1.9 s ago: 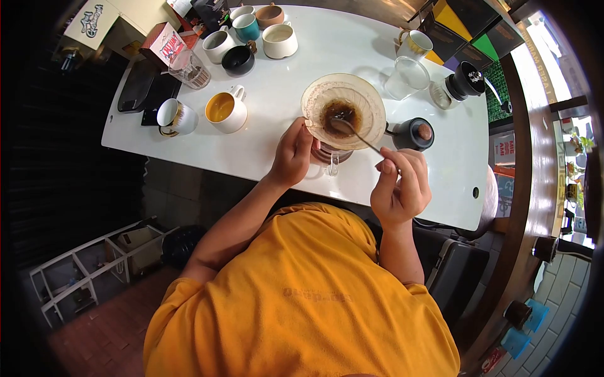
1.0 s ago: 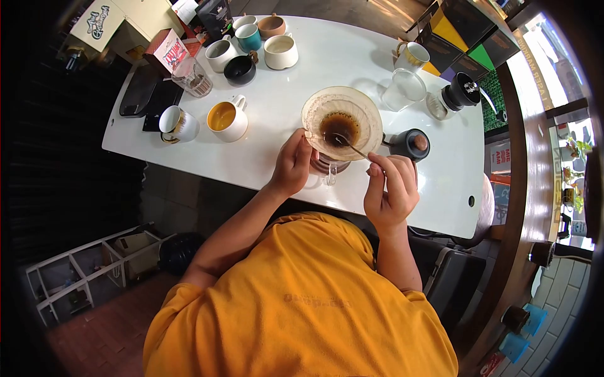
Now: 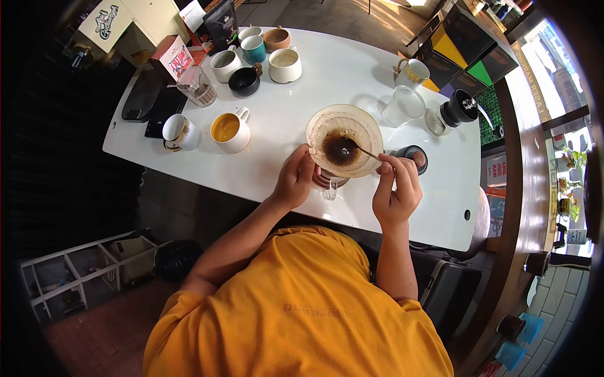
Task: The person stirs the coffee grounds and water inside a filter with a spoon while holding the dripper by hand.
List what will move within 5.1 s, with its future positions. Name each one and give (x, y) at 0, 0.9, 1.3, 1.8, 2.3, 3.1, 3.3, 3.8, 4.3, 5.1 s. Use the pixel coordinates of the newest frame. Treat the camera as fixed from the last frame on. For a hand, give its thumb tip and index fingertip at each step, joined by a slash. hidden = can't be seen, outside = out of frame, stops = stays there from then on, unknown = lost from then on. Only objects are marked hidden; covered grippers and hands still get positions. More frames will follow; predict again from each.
metal spoon: (364, 152) (353, 168) (349, 169) (356, 165) (353, 165) (366, 149) (364, 150) (370, 155) (371, 154) (357, 156)
left hand: (311, 155)/(317, 162) (311, 155)/(317, 162) (311, 155)/(317, 163) (311, 155)/(318, 161) (310, 156)/(318, 157) (310, 159)/(316, 155) (310, 159)/(317, 154) (311, 155)/(319, 153) stops
right hand: (385, 163)/(384, 157) (367, 183)/(367, 175) (364, 189)/(367, 184) (369, 189)/(373, 182) (370, 184)/(373, 177) (386, 162)/(385, 154) (386, 163)/(385, 155) (389, 166)/(388, 160) (388, 164)/(388, 160) (379, 161)/(378, 157)

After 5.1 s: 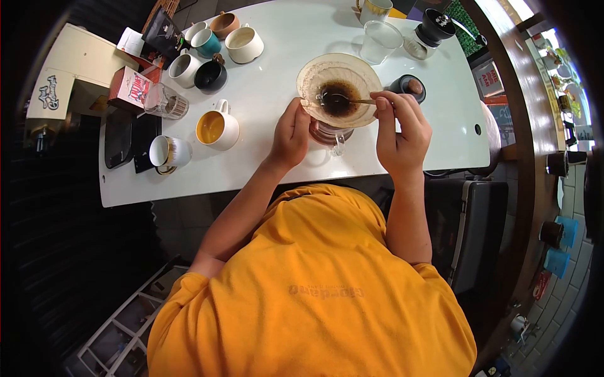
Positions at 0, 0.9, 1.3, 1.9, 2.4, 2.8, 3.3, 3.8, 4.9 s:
metal spoon: (358, 102) (360, 103) (368, 90) (375, 86) (381, 88) (372, 94) (364, 93) (363, 98) (363, 100)
coffee dripper with paper filter: (339, 91) (338, 93) (341, 86) (344, 81) (346, 80) (345, 82) (338, 89) stops
left hand: (304, 106)/(316, 110) (301, 108)/(317, 109) (295, 100)/(315, 102) (294, 95)/(317, 90) (300, 93)/(321, 89) (300, 98)/(320, 94) (298, 103)/(315, 97) (297, 100)/(316, 97) (298, 105)/(312, 99)
right hand: (382, 99)/(380, 95) (383, 95)/(379, 93) (399, 82)/(393, 79) (404, 80)/(399, 76) (422, 81)/(412, 78) (399, 89)/(395, 86) (387, 89)/(384, 85) (390, 89)/(384, 84) (388, 96)/(385, 92)

